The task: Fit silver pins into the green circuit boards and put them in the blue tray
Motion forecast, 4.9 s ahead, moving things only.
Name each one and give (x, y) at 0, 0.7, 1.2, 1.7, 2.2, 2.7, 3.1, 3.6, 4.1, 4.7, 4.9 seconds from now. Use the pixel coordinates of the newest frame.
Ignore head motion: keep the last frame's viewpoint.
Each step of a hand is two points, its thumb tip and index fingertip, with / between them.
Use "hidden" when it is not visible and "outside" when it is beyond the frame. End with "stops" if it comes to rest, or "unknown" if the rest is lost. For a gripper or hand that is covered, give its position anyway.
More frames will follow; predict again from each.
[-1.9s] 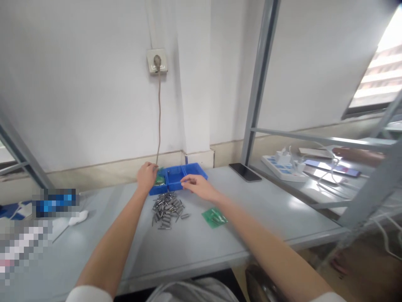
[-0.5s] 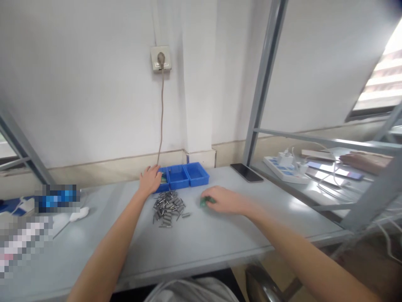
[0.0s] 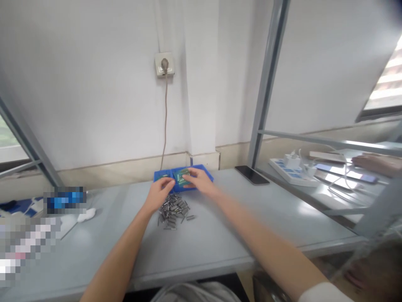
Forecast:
green circuit board: (182, 177) (178, 180) (178, 181) (164, 176) (165, 180) stops
left hand: (174, 182)/(175, 183) (178, 184)/(173, 191) (178, 184)/(176, 190) (163, 177)/(163, 181) (161, 177)/(163, 176) (165, 180)/(165, 180) (164, 179)/(163, 176) (170, 189)/(164, 179) (170, 188)/(165, 181) (169, 187)/(164, 179) (168, 184)/(162, 177)
right hand: (182, 177)/(181, 175) (180, 184)/(184, 189) (179, 185)/(181, 186) (183, 181)/(182, 180) (189, 218)/(188, 214) (194, 219)/(190, 216) (194, 221)/(190, 217) (202, 173)/(203, 174) (201, 174)/(202, 177) (202, 172)/(203, 175) (197, 171)/(198, 170)

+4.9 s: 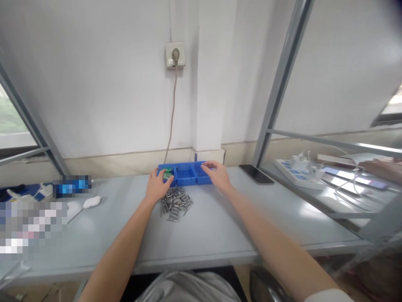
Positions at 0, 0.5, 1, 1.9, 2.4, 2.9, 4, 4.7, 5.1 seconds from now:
silver pin: hidden hidden hidden hidden hidden hidden (182, 177) (188, 173) (210, 164)
left hand: (172, 177)/(166, 171) (170, 176)/(166, 171) (170, 176)/(166, 172) (170, 177)/(167, 173) (170, 177)/(166, 173) (170, 177)/(167, 172) (178, 178)/(179, 180) (182, 179)/(182, 184) (180, 180)/(180, 184)
right hand: (202, 166)/(202, 165) (185, 170)/(184, 170) (186, 169)/(183, 170) (183, 168)/(179, 169) (184, 174)/(180, 174) (184, 190)/(180, 190) (186, 177)/(185, 178) (189, 175)/(186, 171) (213, 157)/(209, 167)

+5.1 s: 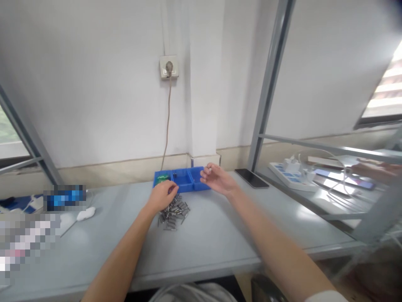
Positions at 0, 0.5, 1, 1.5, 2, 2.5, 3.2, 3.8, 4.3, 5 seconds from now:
silver pin: (206, 170) (201, 175) (200, 177) (198, 179) (198, 179) (198, 179) (198, 179) (198, 179) (198, 179) hidden
silver pin: hidden hidden hidden hidden (181, 188) (182, 186) (183, 187) (210, 164) (204, 172) (199, 175)
left hand: (177, 187)/(177, 191) (170, 190)/(168, 196) (172, 195)/(172, 197) (175, 191)/(177, 193) (180, 190)/(180, 191) (181, 188)/(181, 187) (181, 190)/(181, 189) (178, 187)/(174, 193) (175, 187)/(174, 191) (174, 187)/(175, 189)
right hand: (209, 163)/(205, 173) (205, 170)/(207, 176) (189, 185)/(189, 186) (182, 192)/(181, 192) (182, 188)/(182, 192) (188, 180)/(190, 185) (183, 185)/(186, 190) (212, 164)/(211, 164) (205, 169)/(204, 174) (186, 199)/(176, 197)

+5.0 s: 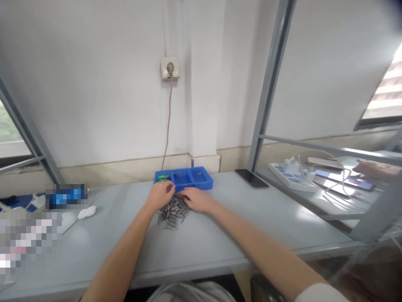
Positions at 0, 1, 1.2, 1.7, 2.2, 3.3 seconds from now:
silver pin: hidden (179, 189) (178, 186) (180, 183) (186, 177) (206, 168)
left hand: (174, 186)/(175, 189) (177, 191)/(178, 194) (176, 187)/(177, 191) (176, 186)/(177, 188) (176, 184)/(176, 181) (177, 190)/(179, 191)
right hand: (186, 199)/(176, 196) (182, 192)/(180, 190) (182, 187)/(181, 184) (183, 180)/(186, 187) (189, 177)/(189, 176) (205, 164)/(210, 171)

